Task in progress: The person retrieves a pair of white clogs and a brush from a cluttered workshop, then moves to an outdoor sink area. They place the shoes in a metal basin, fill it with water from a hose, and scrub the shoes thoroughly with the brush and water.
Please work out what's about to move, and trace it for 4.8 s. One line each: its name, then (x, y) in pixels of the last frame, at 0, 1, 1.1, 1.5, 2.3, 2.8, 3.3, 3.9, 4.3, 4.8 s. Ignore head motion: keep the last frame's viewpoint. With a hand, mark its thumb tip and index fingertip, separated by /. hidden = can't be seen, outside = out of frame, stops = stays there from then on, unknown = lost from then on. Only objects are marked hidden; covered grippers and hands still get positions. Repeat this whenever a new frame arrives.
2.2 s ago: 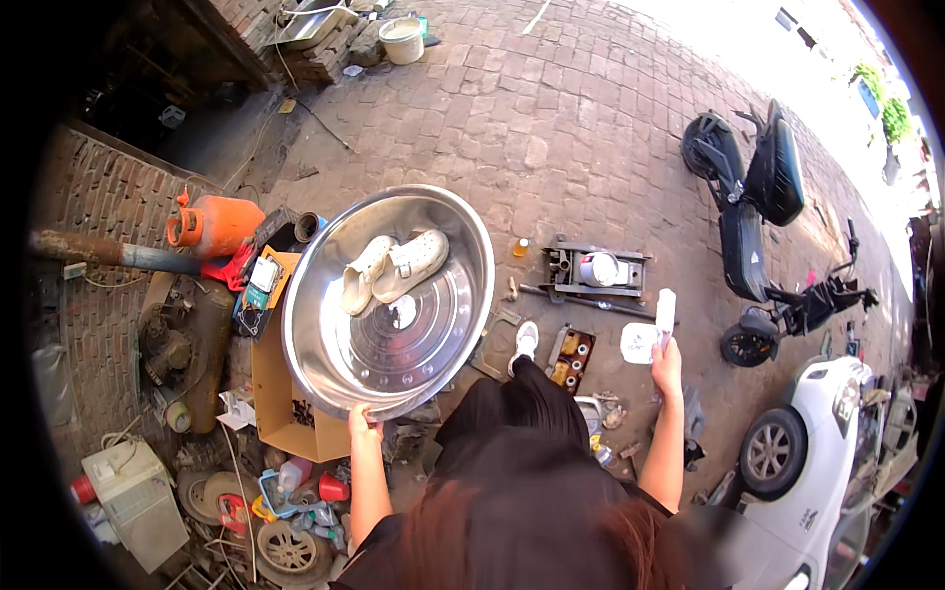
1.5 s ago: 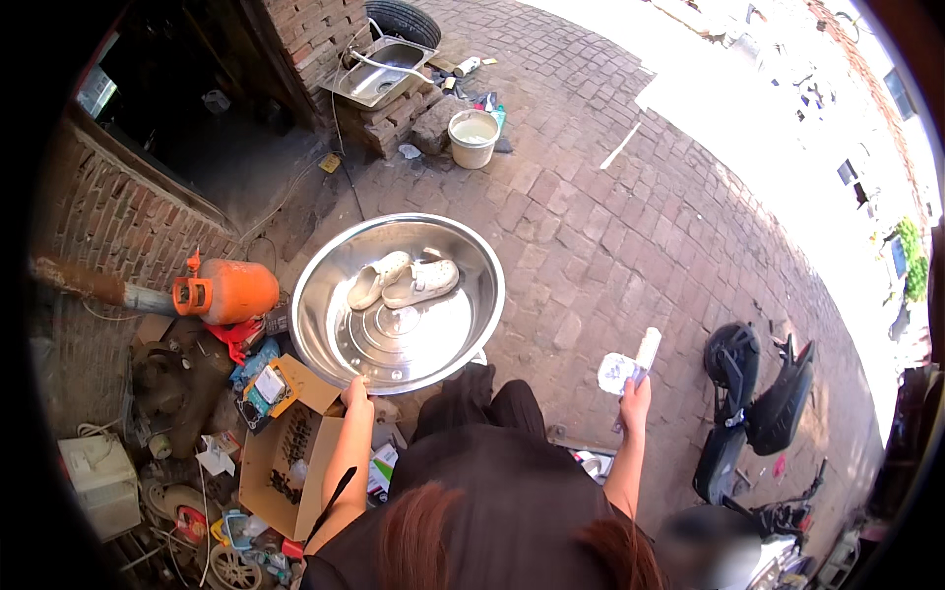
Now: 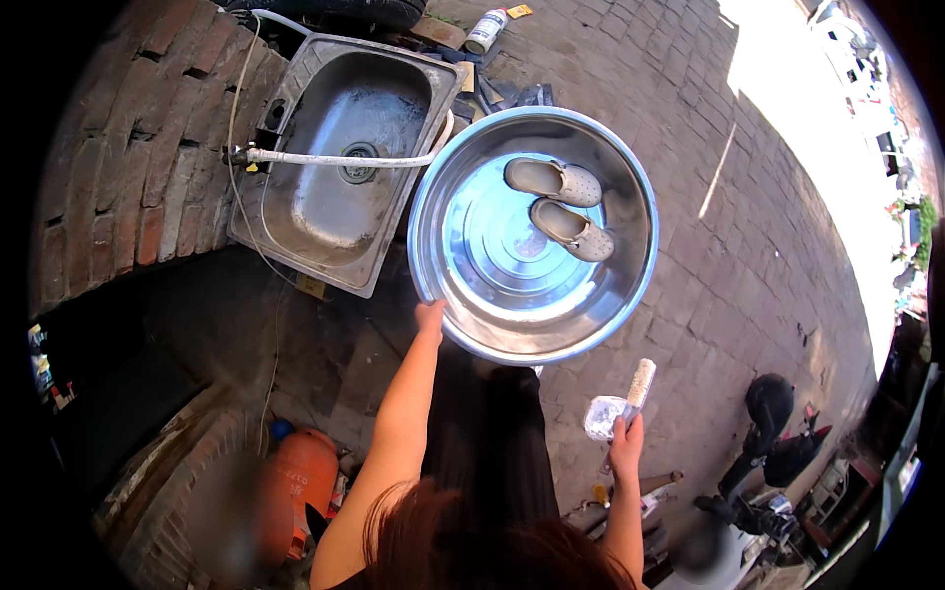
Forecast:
large metal basin with white clogs: (533, 236) (514, 225) stops
scrub brush: (636, 395) (525, 257) (527, 255) (494, 235) stops
small white plastic tub: (604, 417) (497, 263) (496, 261) hidden hidden hidden hidden hidden hidden hidden
white corrugated hose: (362, 161) (362, 161) (362, 161) (362, 161) (329, 161) (336, 164) (340, 163) (345, 162) (320, 165) (338, 166)
left hand: (444, 300)/(439, 299) (415, 300)/(413, 285) (413, 298)/(412, 283) (285, 215)/(272, 199) (271, 172)/(258, 166) (268, 173)/(272, 171) (263, 171)/(264, 167) (264, 167)/(278, 173) (249, 165)/(264, 184) (245, 148)/(249, 151)
right hand: (619, 418)/(621, 414) (517, 276)/(523, 277) (517, 273)/(524, 274) (439, 206)/(454, 189) (284, 170)/(276, 150) (289, 166)/(281, 156) (292, 161)/(284, 152) (285, 163)/(283, 150) (282, 168)/(284, 156) (274, 166)/(281, 162)

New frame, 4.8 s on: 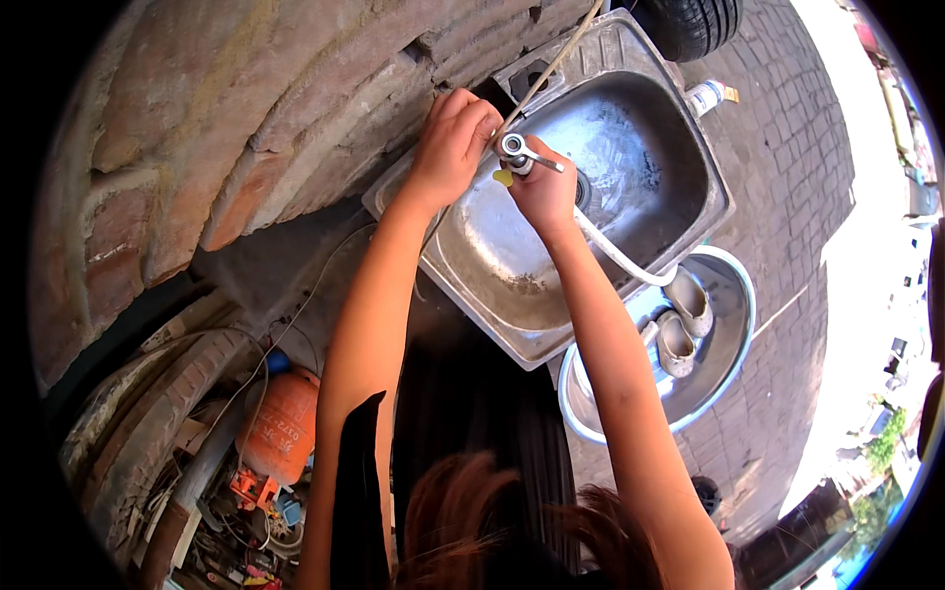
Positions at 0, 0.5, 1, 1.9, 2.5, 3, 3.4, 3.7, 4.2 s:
white corrugated hose: (613, 252) (632, 225) (749, 335) (656, 272) (710, 280) (755, 275) (836, 205) (878, 114) hidden
left hand: (497, 118)/(494, 123) (488, 115)/(489, 123) (478, 113)/(485, 110) (453, 95)/(470, 89) (453, 99)/(468, 91) (469, 108)/(481, 106) (469, 116)/(475, 111) (469, 118)/(476, 115) (828, 126)/(821, 62)
right hand: (503, 159)/(520, 164) (591, 195)/(612, 215) (728, 411)/(750, 415) (645, 346)/(652, 339) (701, 331)/(700, 325) (765, 311)/(760, 305) (884, 276)/(876, 265) unknown

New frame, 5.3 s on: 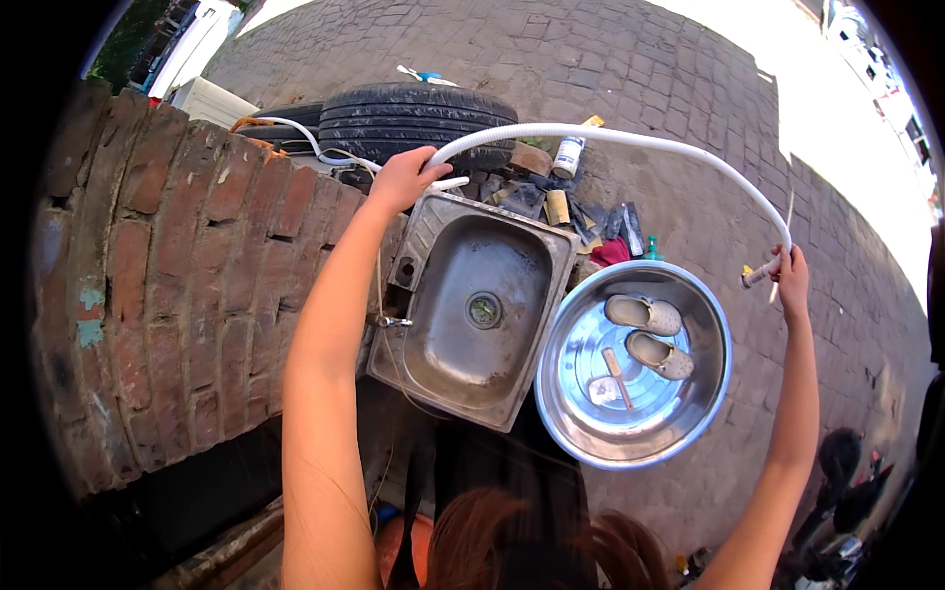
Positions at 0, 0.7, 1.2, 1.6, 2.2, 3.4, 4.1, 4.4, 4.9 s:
large metal basin with white clogs: (632, 366) (632, 366) (632, 366) (630, 363) (622, 360) (603, 383) (524, 338) (516, 340) (516, 340)
small white plastic tub: (602, 391) (602, 391) (602, 391) (602, 391) (602, 391) (492, 399) (446, 393) (436, 376) (435, 324)
white corrugated hose: (620, 137) (311, 119) (353, 149) (384, 176) stops
left hand: (448, 168)/(437, 165) (373, 149)/(376, 150) (390, 169)/(369, 162) (536, 352)/(539, 359) (587, 388)/(581, 380) (469, 407)/(475, 406) (429, 406)/(432, 407) (421, 389)/(425, 388) (421, 337)/(423, 333)
right hand: (782, 248)/(776, 249) (337, 64)/(341, 39) (664, 343)/(669, 326) (672, 440)/(692, 449) (641, 455)/(646, 453) (730, 464)/(734, 454) (666, 328)/(675, 318) (488, 316)/(481, 294) (416, 303)/(413, 304)

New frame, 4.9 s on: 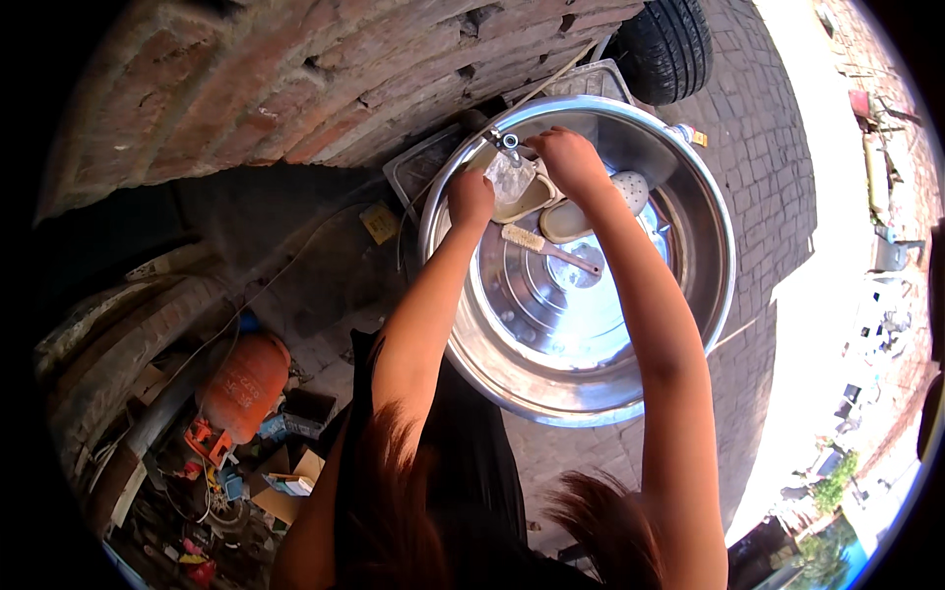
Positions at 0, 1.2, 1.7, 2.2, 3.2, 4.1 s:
small white plastic tub: (508, 177) (516, 228) (607, 316) (661, 405) (650, 422) (661, 412)
left hand: (483, 177)/(483, 174) (488, 226)/(491, 214) (583, 330)/(593, 297) (619, 392)/(632, 372) (620, 425)/(627, 414) (640, 429)/(639, 412)
right hand: (544, 152)/(535, 149) (548, 237)/(560, 223) (615, 355)/(618, 325) (659, 430)/(660, 413) (650, 438)/(649, 427) (663, 433)/(663, 420)

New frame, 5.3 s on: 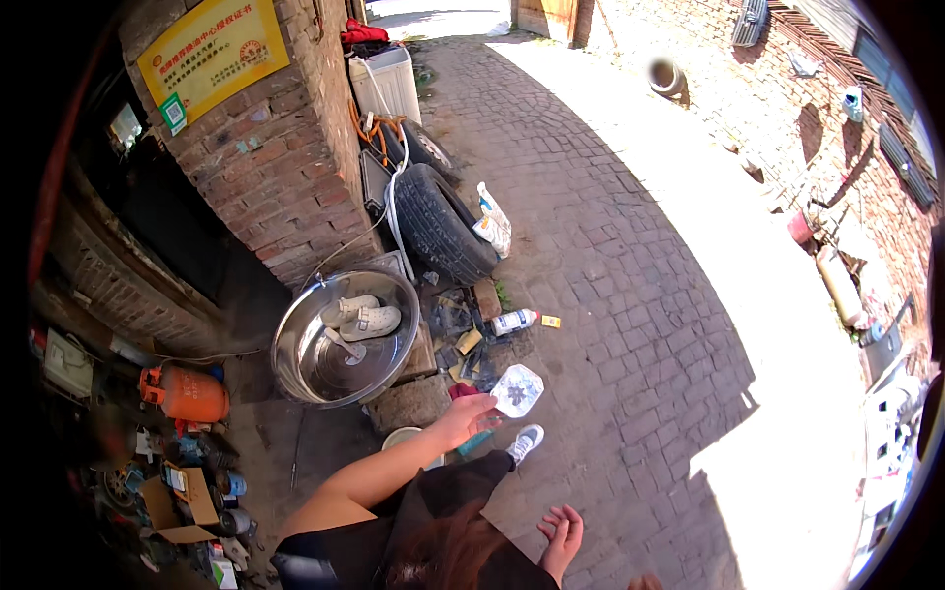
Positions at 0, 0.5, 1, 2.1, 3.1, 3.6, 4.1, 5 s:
small white plastic tub: (517, 391) (499, 254) (497, 225) (536, 238) (657, 348) (642, 451) (552, 573) (355, 522)
detergent powder bag: (493, 221) (493, 221) (493, 221) (490, 220) (537, 229) (530, 338) (492, 403) (535, 467)
left hand: (490, 400)/(498, 400) (488, 263)/(493, 263) (499, 233)/(499, 235) (550, 231)/(546, 243) (672, 337)/(665, 341) (662, 443)/(651, 444) (568, 575)/(562, 567) (354, 535)/(355, 531)
right hand: (565, 520)/(566, 508) (695, 292)/(685, 292) (600, 190)/(602, 196) (482, 207)/(482, 207) (524, 207)/(520, 199) (516, 307)/(517, 300) (505, 375)/(513, 371) (555, 463)/(563, 464)

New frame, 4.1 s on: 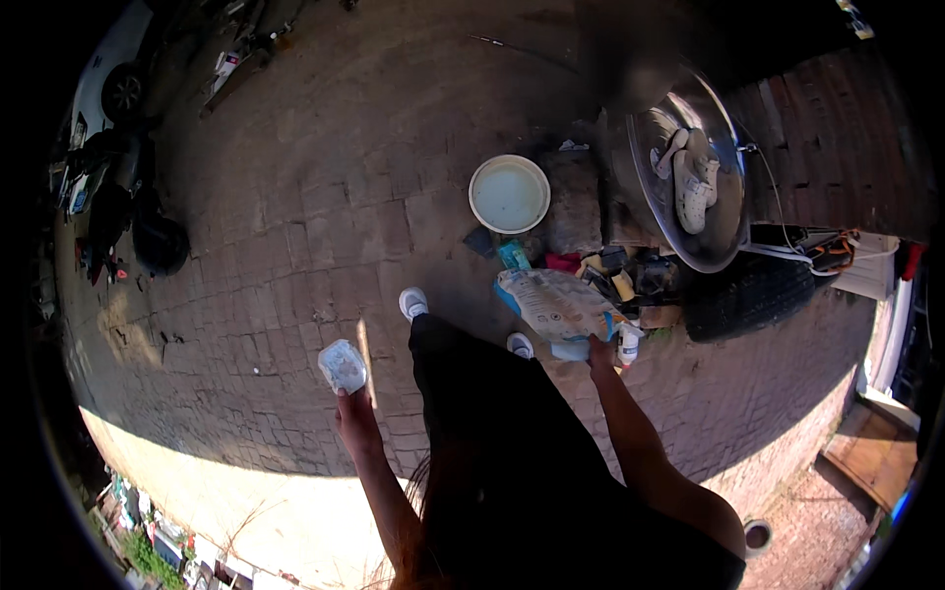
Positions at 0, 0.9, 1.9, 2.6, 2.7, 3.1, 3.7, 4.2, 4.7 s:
small white plastic tub: (343, 367) (441, 117) (556, 183) (560, 182) (560, 182) (560, 182) (560, 182) (560, 182) hidden
detergent powder bag: (560, 310) (467, 332) (425, 304) (381, 306) (381, 304) (372, 301) (382, 304) (415, 285) (496, 174)
white plastic bucket: (509, 195) (509, 195) (509, 195) (503, 219) (502, 223) (494, 270) (480, 305) (506, 296) (506, 296)
left hand: (339, 391)/(350, 379) (423, 113)/(427, 114) (548, 176)/(544, 177) (469, 190)/(470, 190) (469, 194)/(469, 193) (466, 239)/(467, 235) (458, 278)/(460, 272) (454, 234)/(431, 237) (483, 115)/(470, 123)
right hand: (588, 333)/(588, 340) (471, 364)/(466, 369) (419, 328)/(408, 323) (371, 328)/(362, 321) (372, 325)/(365, 318) (359, 316)/(355, 311) (377, 329)/(369, 326) (428, 291)/(421, 294) (545, 199)/(539, 201)

